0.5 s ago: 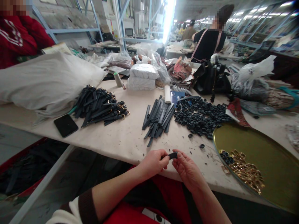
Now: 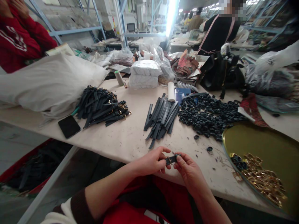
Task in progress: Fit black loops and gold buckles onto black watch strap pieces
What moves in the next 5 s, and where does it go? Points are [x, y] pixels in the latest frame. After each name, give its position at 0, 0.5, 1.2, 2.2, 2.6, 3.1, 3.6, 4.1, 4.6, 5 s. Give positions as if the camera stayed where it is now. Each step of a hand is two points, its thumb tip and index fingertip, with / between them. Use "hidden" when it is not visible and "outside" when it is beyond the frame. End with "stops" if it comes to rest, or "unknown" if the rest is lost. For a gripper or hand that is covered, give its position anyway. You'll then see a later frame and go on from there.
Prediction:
black watch strap with gold buckle: [170, 160] [172, 166] [167, 171] [172, 173] [171, 184] [174, 178] [178, 148] [177, 146] stops
black watch strap: hidden hidden hidden hidden hidden hidden hidden hidden [182, 194] [178, 177]
small black loop: [173, 159] [174, 164] [171, 172] [171, 172] [170, 179] [174, 176] [184, 151] [185, 149] [190, 149] [190, 149]
left hand: [168, 164]/[172, 155] [168, 167]/[170, 159] [170, 173]/[169, 171] [172, 179]/[176, 171] [174, 187]/[168, 195] [172, 180]/[169, 192] [179, 139]/[172, 137] [163, 123]/[163, 123] [169, 153]/[170, 155] [179, 150]/[183, 146]
right hand: [177, 157]/[175, 154] [182, 161]/[176, 161] [174, 170]/[174, 174] [175, 170]/[174, 172] [175, 181]/[172, 182] [180, 175]/[171, 170] [187, 150]/[186, 148] [192, 149]/[191, 145] [176, 185]/[172, 186] [181, 171]/[178, 175]

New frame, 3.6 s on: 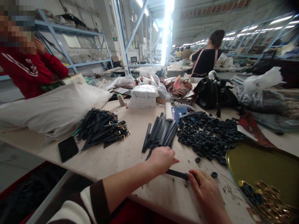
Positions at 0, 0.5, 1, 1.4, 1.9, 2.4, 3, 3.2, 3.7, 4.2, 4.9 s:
black watch strap: hidden hidden outside [179, 215] [173, 207] outside [178, 205] [179, 204] [190, 203] [180, 199] [187, 183]
small black loop: [186, 177] [187, 175] [193, 176] stops
small black loop: [214, 175] [214, 175] [214, 175] [214, 175] [213, 172] [196, 195] [188, 198] [185, 202] [183, 202] hidden hidden
left hand: [178, 163]/[171, 161] [162, 144]/[162, 144] [167, 182]/[169, 184] [177, 178]/[182, 172] [184, 194]/[189, 191] [180, 214]/[191, 212] [175, 212]/[179, 218] [176, 208]/[175, 220] [184, 207]/[186, 197] [180, 203]/[175, 212] [189, 192]/[187, 197]
right hand: [188, 177]/[188, 175] [193, 176]/[193, 171] outside [180, 207]/[179, 211] [212, 173]/[216, 177] [200, 197]/[200, 193] [191, 204]/[189, 193] [188, 204]/[185, 195] [183, 206]/[179, 202] [286, 187]/[280, 185] [221, 181]/[223, 186]

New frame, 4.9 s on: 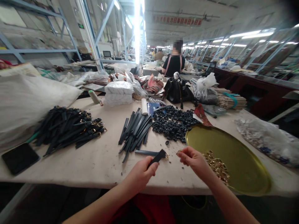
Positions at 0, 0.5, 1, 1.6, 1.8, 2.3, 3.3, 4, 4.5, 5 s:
black watch strap: [156, 159] [149, 161] [148, 169] [149, 177] [149, 177] [150, 174] [156, 177] [157, 191] [153, 172] [146, 159]
gold buckle: [178, 152] [153, 167] [154, 163] [145, 180] [146, 182] [146, 180] [153, 185] [150, 193] [151, 171] [150, 170]
left hand: [157, 164]/[157, 169] [150, 167]/[151, 170] [145, 171]/[146, 178] [147, 184]/[145, 187] [146, 183]/[145, 187] [147, 179]/[145, 183] [153, 181]/[150, 189] [151, 196]/[146, 204] [153, 176]/[153, 172] [147, 161]/[145, 165]
right hand: [179, 152]/[181, 156] [154, 169]/[154, 158] [155, 163]/[156, 160] [149, 179]/[148, 180] [149, 178]/[148, 180] [149, 175]/[150, 177] [155, 181]/[154, 185] [150, 195]/[154, 199] [161, 163]/[159, 166] [165, 144]/[164, 147]

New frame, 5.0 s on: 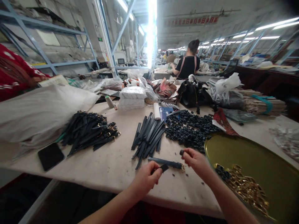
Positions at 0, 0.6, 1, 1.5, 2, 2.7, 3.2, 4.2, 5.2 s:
black watch strap: [162, 169] [160, 191] [163, 186] [169, 185] [160, 192] [163, 215] [165, 209] [166, 183] [160, 171]
gold buckle: [166, 182] [166, 180] [165, 179] [163, 183] [170, 189] [177, 206] [177, 207] [176, 187] hidden
small black loop: [182, 152] [167, 185] [167, 180] [167, 185] [168, 196] [165, 211] [166, 207] [166, 186] hidden
left hand: [162, 170]/[161, 174] [161, 190]/[160, 194] [165, 189]/[167, 188] [163, 185]/[162, 176] [163, 196]/[160, 192] [164, 215]/[165, 200] [163, 208]/[161, 223] [165, 189]/[162, 199] [146, 137]/[144, 138]
right hand: [182, 153]/[180, 156] [168, 185]/[164, 185] [168, 181]/[165, 182] [172, 181]/[169, 186] [167, 189]/[168, 197] [168, 209]/[170, 210] [169, 208]/[168, 211] [168, 185]/[168, 189] [165, 176]/[166, 166]

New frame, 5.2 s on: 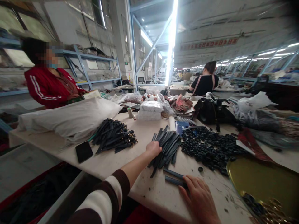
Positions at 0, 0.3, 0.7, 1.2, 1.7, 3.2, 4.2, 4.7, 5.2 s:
black watch strap: [177, 182] [185, 181] stops
black watch strap: hidden [180, 169] [166, 190] [164, 183] [171, 197] [181, 191] [180, 204] [189, 173] [178, 176]
small black loop: hidden hidden hidden [188, 155] [195, 181] [177, 193] hidden hidden hidden
gold buckle: hidden hidden hidden hidden hidden hidden [250, 197] [194, 180] [184, 186]
left hand: [163, 146]/[160, 147] [166, 172]/[164, 174] [177, 180]/[178, 182] [172, 173]/[175, 171] [180, 186]/[180, 189] [178, 196]/[181, 189] [179, 207]/[173, 214] [192, 180]/[191, 180] [181, 182]/[182, 186]
right hand: [180, 189]/[183, 179] [194, 172]/[191, 170] [189, 166]/[189, 171] [189, 156]/[190, 159] [197, 179]/[195, 177] [179, 190]/[178, 192] [249, 194]/[258, 200] [196, 178]/[192, 175] [186, 185]/[183, 179]

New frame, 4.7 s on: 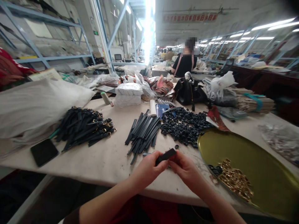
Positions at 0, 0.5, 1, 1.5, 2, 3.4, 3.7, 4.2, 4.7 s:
black watch strap: [164, 156] [155, 160] [150, 168] [152, 182] [155, 177] [156, 181] [159, 170] [155, 162] [152, 172]
gold buckle: [169, 162] [159, 169] [159, 170] [157, 177] [150, 179] [151, 181] [153, 171] hidden hidden
small black loop: hidden hidden hidden hidden hidden hidden [185, 142] [161, 163] [156, 171]
left hand: [166, 163]/[166, 162] [157, 166]/[158, 169] [151, 174]/[151, 180] [151, 186]/[151, 193] [152, 182]/[151, 185] [156, 182]/[156, 182] [159, 171]/[156, 176] [155, 162]/[153, 169] [153, 174]/[151, 179]
right hand: [170, 161]/[167, 157] [161, 168]/[159, 162] [160, 171]/[161, 168] [157, 178]/[158, 176] [153, 180]/[153, 180] [170, 166]/[167, 169] [186, 142]/[185, 143] [161, 166]/[158, 161] [157, 170]/[154, 163]

